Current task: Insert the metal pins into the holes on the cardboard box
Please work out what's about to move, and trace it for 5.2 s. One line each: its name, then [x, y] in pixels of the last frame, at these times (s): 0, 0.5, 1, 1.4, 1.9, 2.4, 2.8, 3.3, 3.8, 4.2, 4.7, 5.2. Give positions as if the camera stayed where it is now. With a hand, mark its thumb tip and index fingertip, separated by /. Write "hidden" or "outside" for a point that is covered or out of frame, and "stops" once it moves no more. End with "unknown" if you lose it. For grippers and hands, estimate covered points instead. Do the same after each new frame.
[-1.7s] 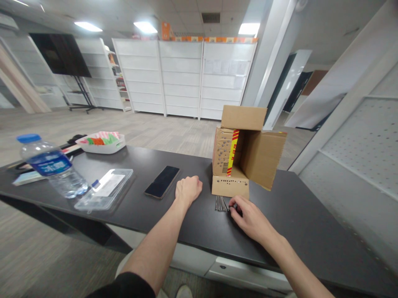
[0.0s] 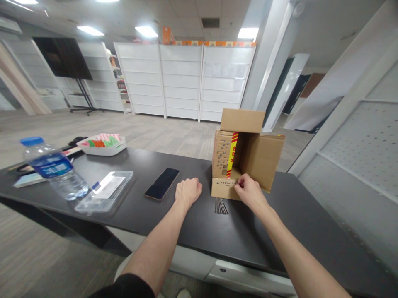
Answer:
right hand: [238, 185]/[239, 185] [240, 189]/[241, 189] [236, 214]/[234, 217] [235, 215]/[232, 217] [233, 215]/[231, 218] [233, 211]/[231, 214] [228, 209]/[229, 209] [219, 216]/[217, 203] [219, 216]/[215, 203] [219, 214]/[214, 204] stops

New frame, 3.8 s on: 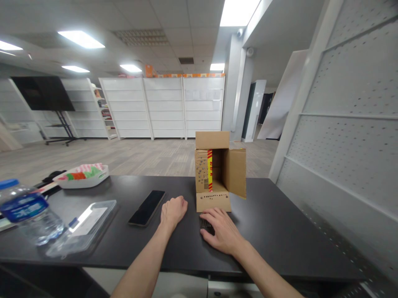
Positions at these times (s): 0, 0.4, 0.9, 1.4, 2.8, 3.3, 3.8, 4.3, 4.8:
right hand: [204, 231]/[200, 219] [204, 229]/[199, 220] [206, 228]/[199, 221] [205, 228]/[199, 222] [205, 228]/[201, 222] [204, 228]/[202, 221] [204, 225]/[202, 220] [204, 223]/[202, 220] [206, 220]/[202, 219]

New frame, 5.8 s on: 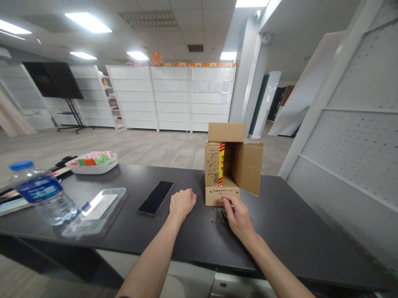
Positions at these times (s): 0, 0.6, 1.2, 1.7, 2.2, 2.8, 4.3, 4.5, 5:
thin metal pin: [220, 199] [214, 191] [214, 191] [215, 192] [214, 192] hidden hidden hidden hidden
right hand: [226, 202]/[221, 200] [221, 191]/[216, 190] [219, 191]/[216, 191] [217, 193]/[215, 194] [218, 195]/[213, 192] [219, 205]/[214, 203] [214, 220]/[212, 213] [214, 218]/[212, 214] [214, 215]/[212, 214]

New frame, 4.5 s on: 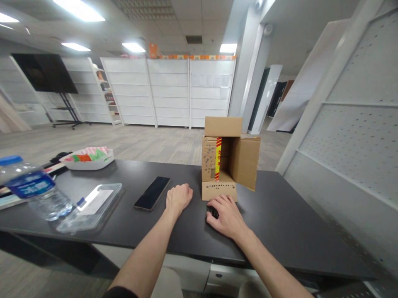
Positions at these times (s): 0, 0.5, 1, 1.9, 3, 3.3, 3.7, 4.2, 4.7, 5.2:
thin metal pin: hidden hidden hidden [212, 200] [215, 193] [215, 188] [215, 188] [215, 187] stops
right hand: [210, 213]/[208, 209] [210, 210]/[208, 209] [214, 203]/[211, 206] [215, 200]/[213, 203] [220, 195]/[215, 194] [220, 193]/[215, 191] [220, 193]/[215, 191] [218, 188]/[213, 187] stops

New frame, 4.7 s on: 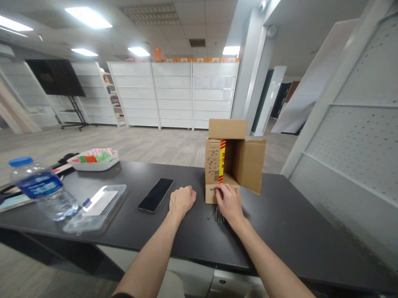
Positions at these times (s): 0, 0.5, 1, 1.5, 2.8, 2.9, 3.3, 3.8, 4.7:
right hand: [219, 191]/[215, 190] [219, 191]/[216, 191] [220, 206]/[218, 205] [213, 217]/[213, 211] [212, 218]/[210, 212] [212, 218]/[210, 212] [211, 216]/[209, 212] [214, 212]/[211, 210] [216, 209]/[214, 213]

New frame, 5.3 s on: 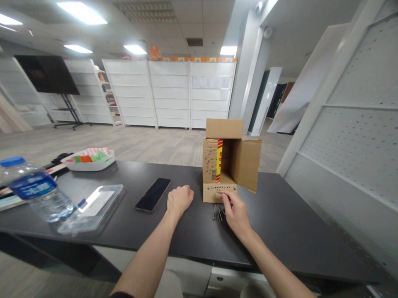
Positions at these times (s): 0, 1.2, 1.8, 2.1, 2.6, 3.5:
thin metal pin: [220, 193] [214, 185] [216, 188] hidden hidden hidden
right hand: [225, 196]/[219, 194] [217, 187]/[214, 186] [218, 190]/[215, 190] [222, 197]/[219, 198] [224, 208]/[223, 209] [216, 219]/[212, 210]

